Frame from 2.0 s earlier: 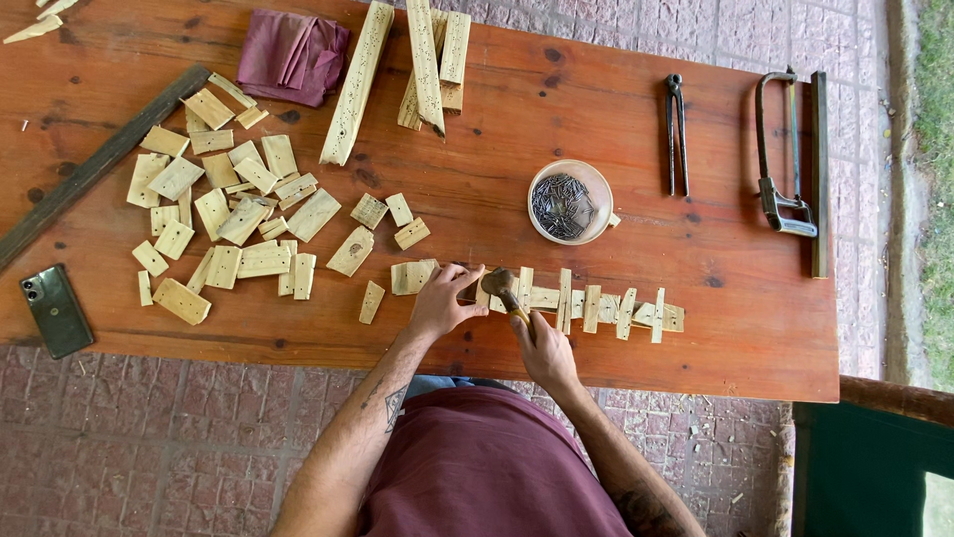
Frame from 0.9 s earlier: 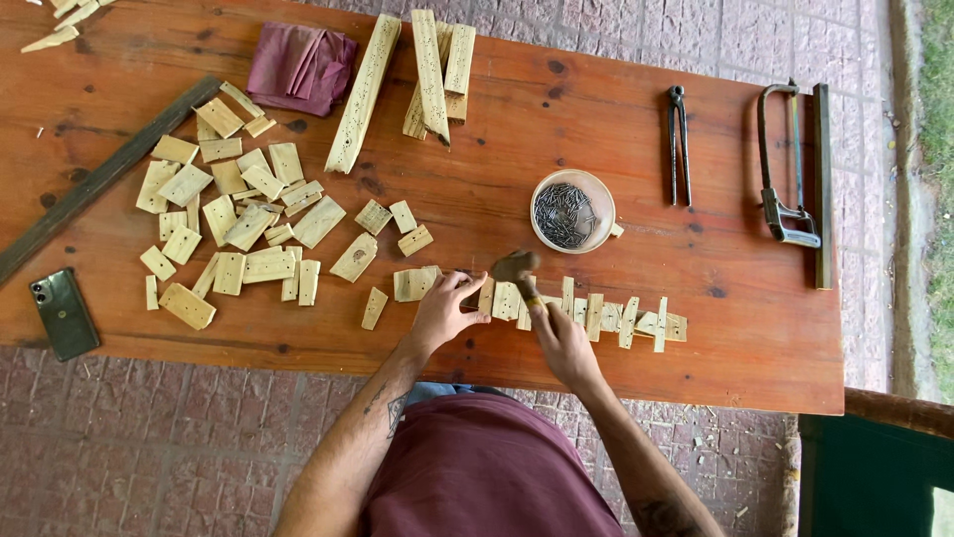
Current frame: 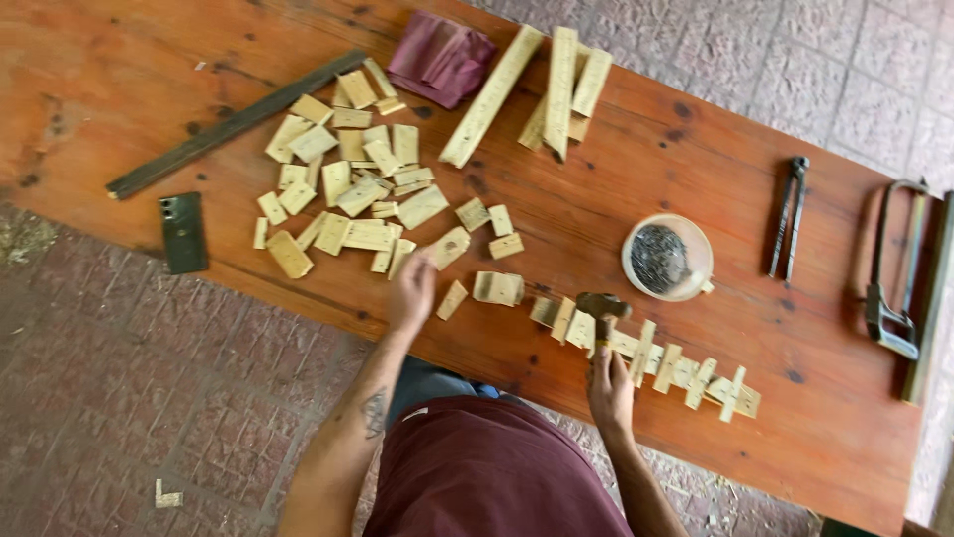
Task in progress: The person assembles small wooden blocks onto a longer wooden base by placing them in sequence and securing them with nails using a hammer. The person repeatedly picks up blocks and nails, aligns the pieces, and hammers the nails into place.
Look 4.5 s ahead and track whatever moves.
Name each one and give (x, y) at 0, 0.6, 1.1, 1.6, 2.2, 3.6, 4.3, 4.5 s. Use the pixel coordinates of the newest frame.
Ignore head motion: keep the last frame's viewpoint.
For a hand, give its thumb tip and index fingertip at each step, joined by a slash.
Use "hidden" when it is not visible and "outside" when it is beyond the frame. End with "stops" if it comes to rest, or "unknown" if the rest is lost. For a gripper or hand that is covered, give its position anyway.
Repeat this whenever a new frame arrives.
ball-peen hammer with yellow handle: (604, 327) (538, 294) (504, 307) (574, 361) (586, 347) (616, 330) (594, 352) (604, 332)
dark green smartphone: (183, 233) (184, 231) (210, 197) stops
left hand: (431, 264)/(433, 257) (213, 243)/(170, 238) (224, 213)/(188, 185) (254, 195)/(233, 158) (559, 344)/(573, 296) stops
right hand: (605, 350)/(589, 368) (538, 312)/(521, 334) (498, 325)/(480, 343) (564, 377)/(539, 384) (581, 365)/(575, 382) (607, 351)/(604, 368) (584, 370)/(582, 386) (597, 350)/(594, 372)

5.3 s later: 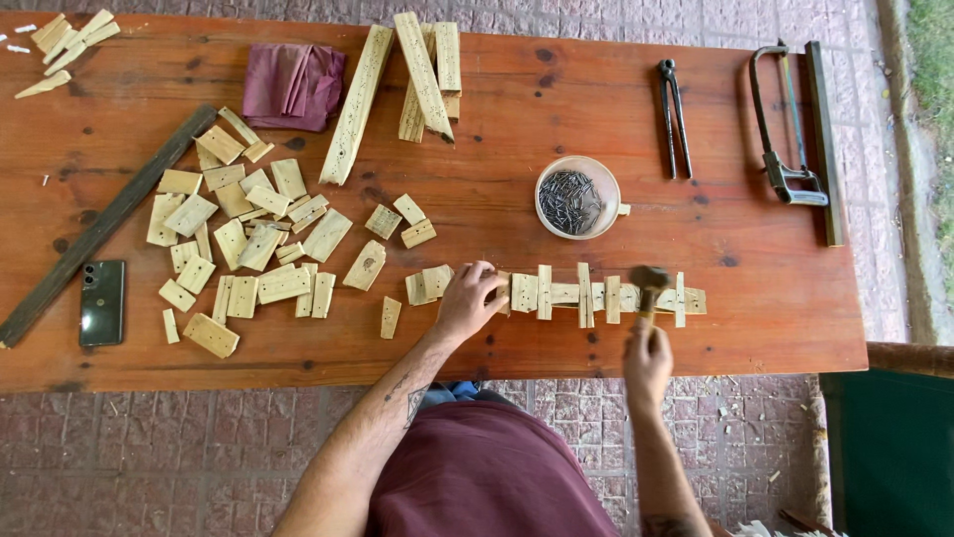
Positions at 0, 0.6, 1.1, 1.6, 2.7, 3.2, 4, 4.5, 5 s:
ball-peen hammer with yellow handle: (647, 303) (739, 350) (729, 329) (722, 338) stops
small tan wooden block: (417, 233) (417, 233) (417, 233) (417, 233) (415, 241) (409, 257) stops
left hand: (506, 299)/(505, 284) (446, 286)/(457, 280) (347, 304)/(348, 296) (341, 318)/(352, 301) (175, 333)/(185, 318) (192, 304)/(203, 293) (137, 346)/(147, 334) (202, 296)/(175, 279) (175, 285)/(178, 279)
right hand: (646, 323)/(631, 334) (721, 357)/(738, 368) (709, 339)/(724, 349) (606, 271)/(609, 260) (405, 255)/(421, 224) (413, 251)/(415, 230) (389, 233)/(393, 213) (384, 242)/(384, 218) (368, 240)/(370, 228)

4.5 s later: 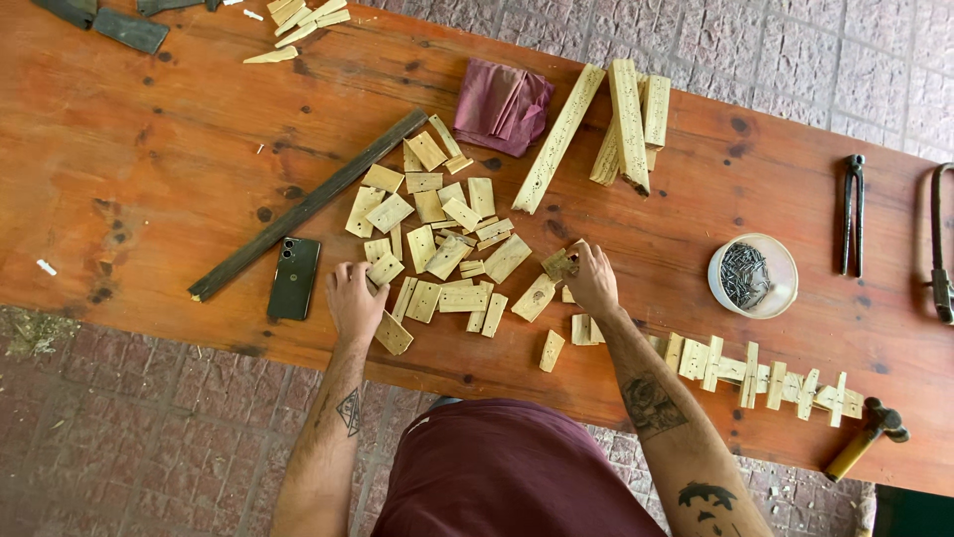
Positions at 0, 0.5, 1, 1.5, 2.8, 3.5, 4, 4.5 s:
wide pale wooden block with two holes: (385, 268) (391, 275) (536, 349) (645, 361) (652, 345) (640, 336) (567, 336) (360, 299)
left hand: (385, 288)/(368, 268) (388, 280)/(385, 273) (536, 355)/(541, 331) (639, 356)/(638, 338) (655, 350)/(637, 334) (635, 335)/(627, 323) (562, 340)/(547, 324) (352, 306)/(332, 294)
right hand: (562, 274)/(570, 253) (557, 272)/(563, 262) (569, 353)/(571, 342) (661, 381)/(658, 376) (778, 345)/(770, 339) (765, 339)/(758, 332) (681, 366)/(675, 360) (593, 393)/(591, 385)

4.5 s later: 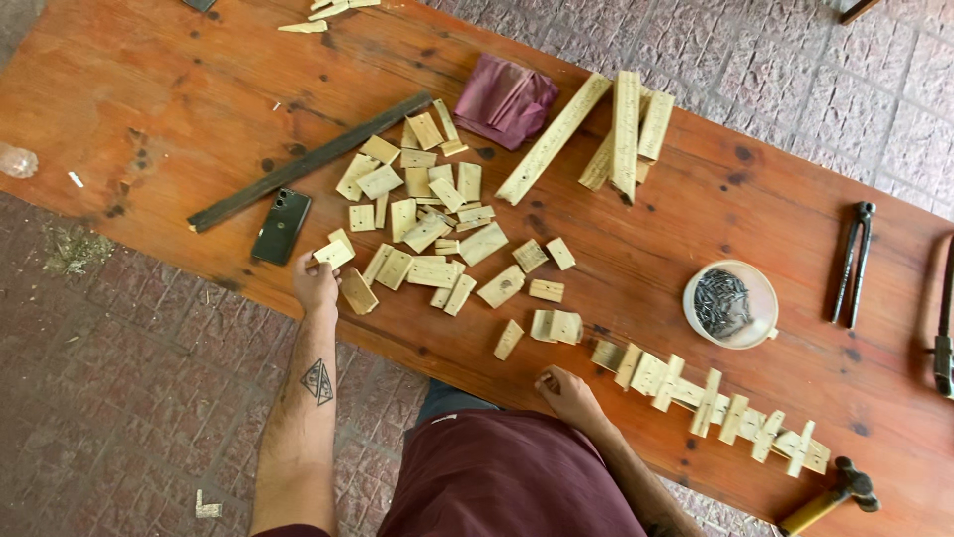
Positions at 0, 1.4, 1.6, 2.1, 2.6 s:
wide pale wooden block with two holes: (334, 255) (332, 214) stops
narrow pale wooden block: (340, 237) (364, 239) (384, 238) (452, 251) (583, 357)
left hand: (326, 260)/(311, 246) (369, 248)/(368, 237) (381, 241)/(380, 230) (454, 261)/(455, 251) (579, 359)/(583, 341)
right hand: (533, 383)/(536, 377) (495, 347)/(516, 327) (497, 347)/(517, 329) (500, 348)/(513, 337) (577, 369)/(570, 367)

